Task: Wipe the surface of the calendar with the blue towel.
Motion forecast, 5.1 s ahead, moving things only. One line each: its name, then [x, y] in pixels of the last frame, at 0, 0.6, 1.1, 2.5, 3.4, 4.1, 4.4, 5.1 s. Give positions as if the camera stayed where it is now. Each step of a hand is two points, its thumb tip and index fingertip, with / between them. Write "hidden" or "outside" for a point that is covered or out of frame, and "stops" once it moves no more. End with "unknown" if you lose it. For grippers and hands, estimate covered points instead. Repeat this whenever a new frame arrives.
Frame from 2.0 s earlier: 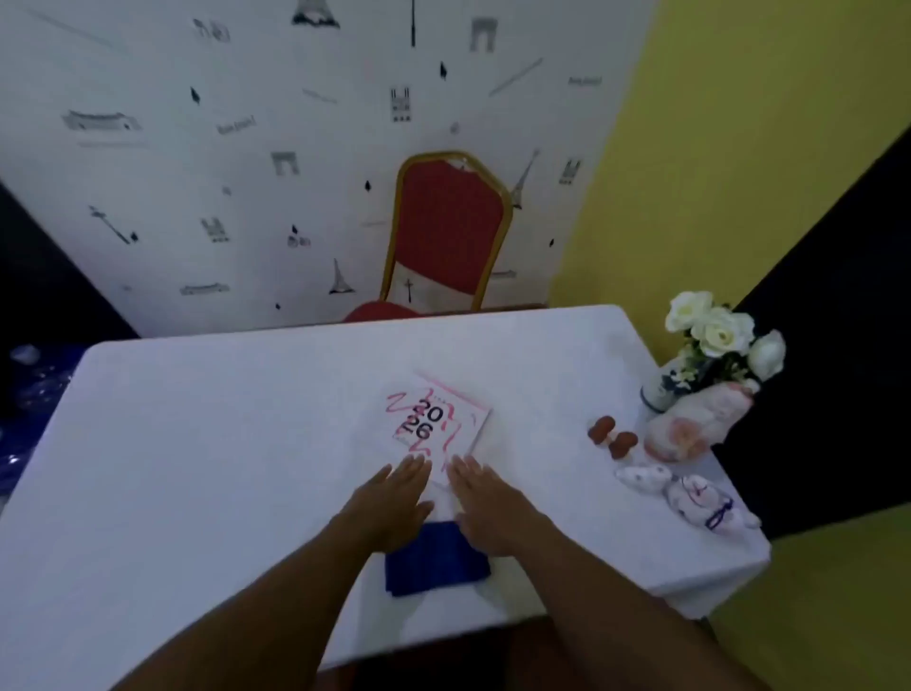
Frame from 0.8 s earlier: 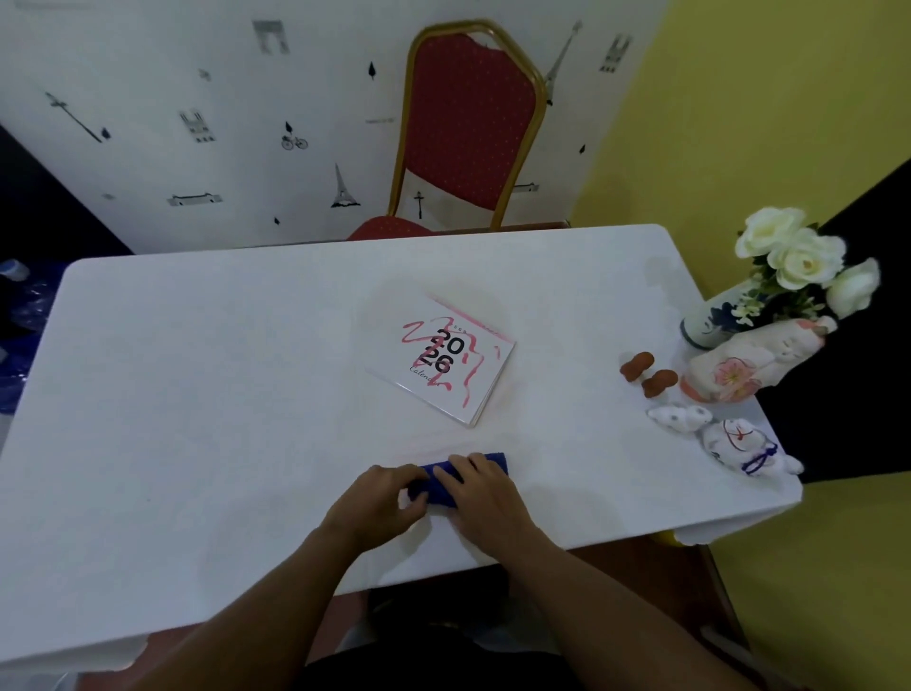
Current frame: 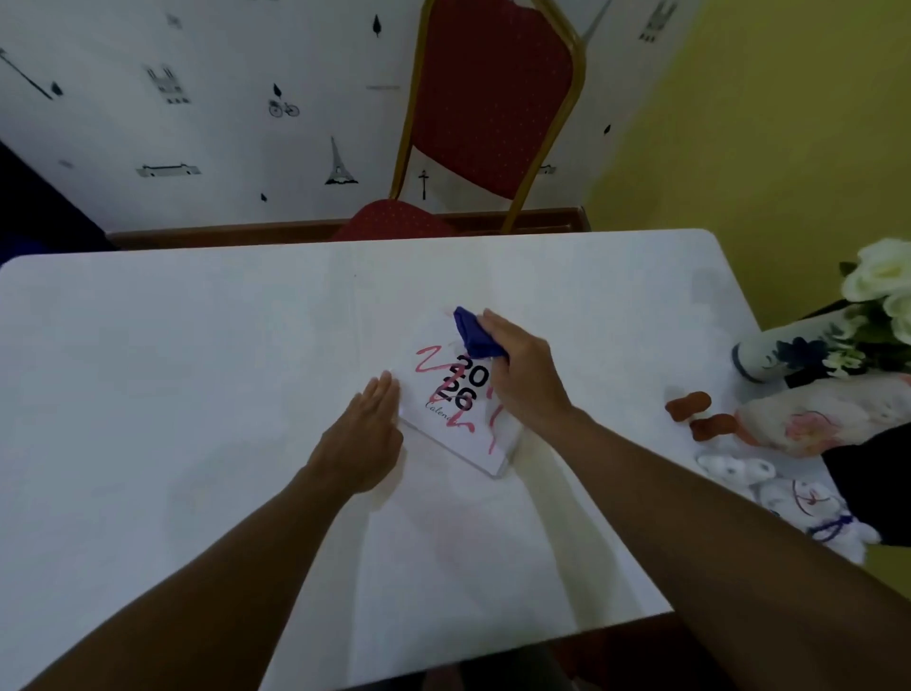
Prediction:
blue towel: [484, 338] [459, 355] [460, 401] [477, 395] [535, 382] [499, 460] [485, 352] [478, 439]
right hand: [500, 355]/[489, 316] [442, 375]/[420, 346] [444, 428]/[422, 404] [468, 415]/[443, 384] [530, 398]/[514, 355] [487, 482]/[461, 448] [503, 363]/[481, 341] [469, 469]/[444, 439]

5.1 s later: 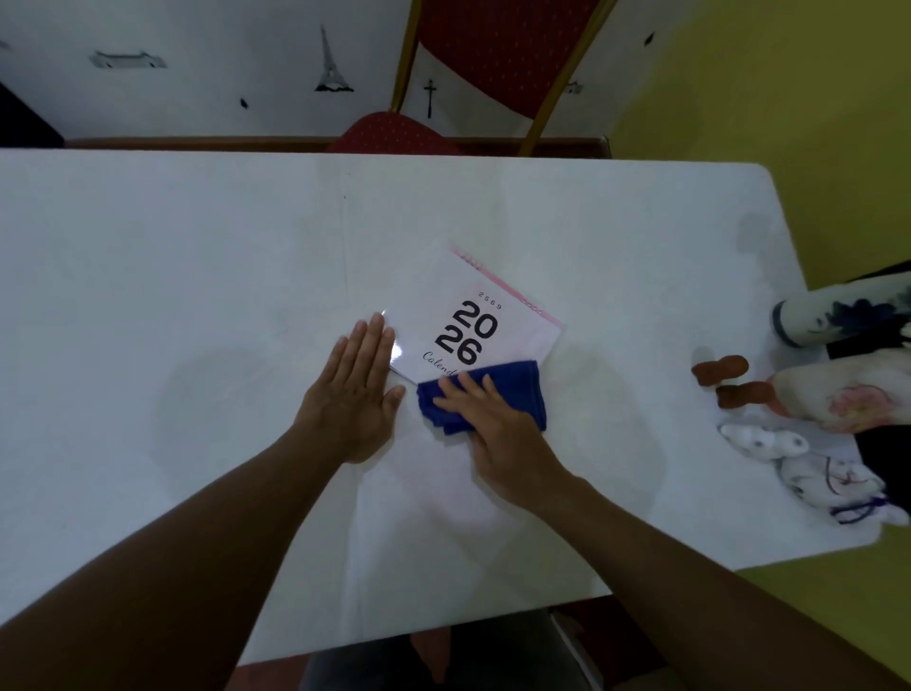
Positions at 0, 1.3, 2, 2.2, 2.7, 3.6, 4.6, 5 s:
blue towel: [483, 398] [469, 367] [478, 388] [522, 353] [501, 370] [458, 341] [485, 350] [486, 395]
right hand: [470, 429]/[444, 395] [445, 380]/[427, 339] [460, 401]/[445, 358] [519, 364]/[510, 322] [501, 384]/[487, 343] [437, 360]/[428, 316] [488, 358]/[470, 320] [469, 408]/[449, 366]

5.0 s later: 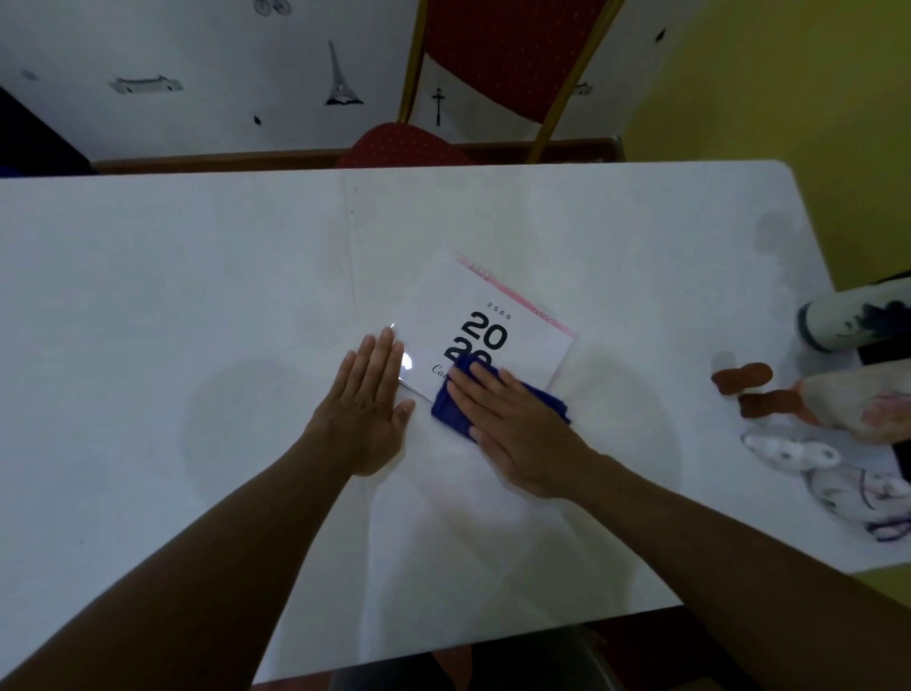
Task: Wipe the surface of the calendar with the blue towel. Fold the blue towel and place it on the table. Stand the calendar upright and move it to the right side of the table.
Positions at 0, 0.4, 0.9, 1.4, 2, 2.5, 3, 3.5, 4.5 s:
blue towel: [497, 407] [460, 312] [494, 414] [502, 423] [504, 492] [505, 526] stops
left hand: [407, 398]/[391, 341] [407, 400]/[394, 346] [408, 400]/[393, 342] [463, 406]/[471, 357] [469, 538]/[471, 525] [471, 556]/[476, 514] [427, 391]/[418, 342] [426, 358]/[407, 306] [407, 374]/[409, 326]
right hand: [479, 422]/[459, 379] [450, 326]/[440, 287] [482, 434]/[451, 393] [522, 417]/[524, 400] [551, 532]/[533, 518] [525, 563]/[512, 510] [538, 418]/[549, 398] [544, 401]/[543, 390] [547, 380]/[589, 334]

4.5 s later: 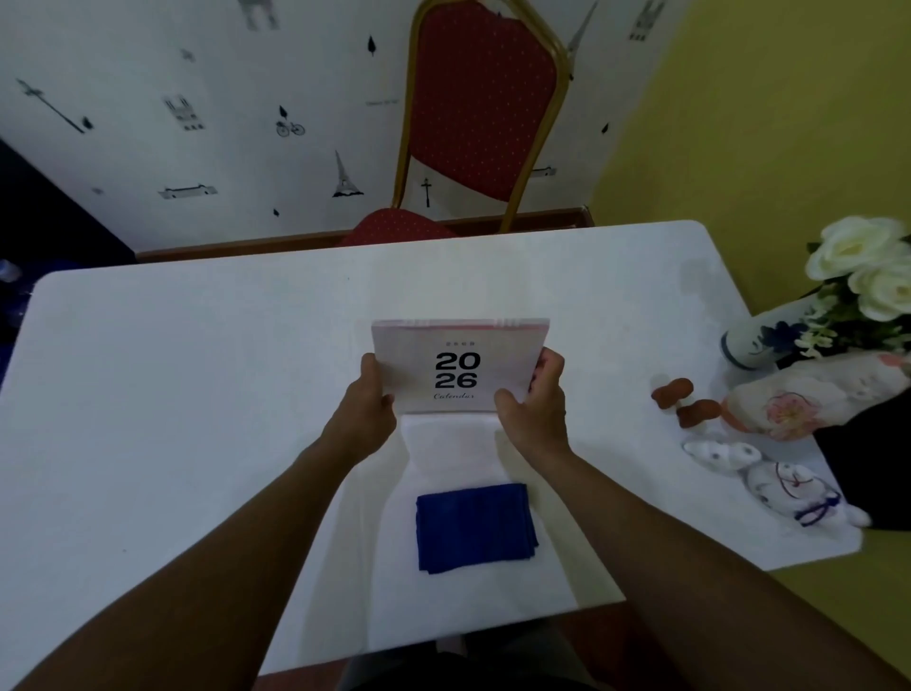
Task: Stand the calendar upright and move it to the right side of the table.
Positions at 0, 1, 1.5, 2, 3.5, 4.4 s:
white 2026 desk calendar: [458, 368] [460, 371] [460, 371] [460, 371] [673, 310] [689, 315]
left hand: [389, 398]/[390, 360] [375, 435]/[387, 377] [366, 440]/[385, 377] [373, 431]/[374, 359] [627, 321]/[651, 263] [631, 324]/[642, 266]
right hand: [498, 396]/[527, 357] [525, 428]/[515, 381] [535, 421]/[522, 376] [541, 424]/[537, 366] [717, 363]/[744, 311] [716, 384]/[748, 343]

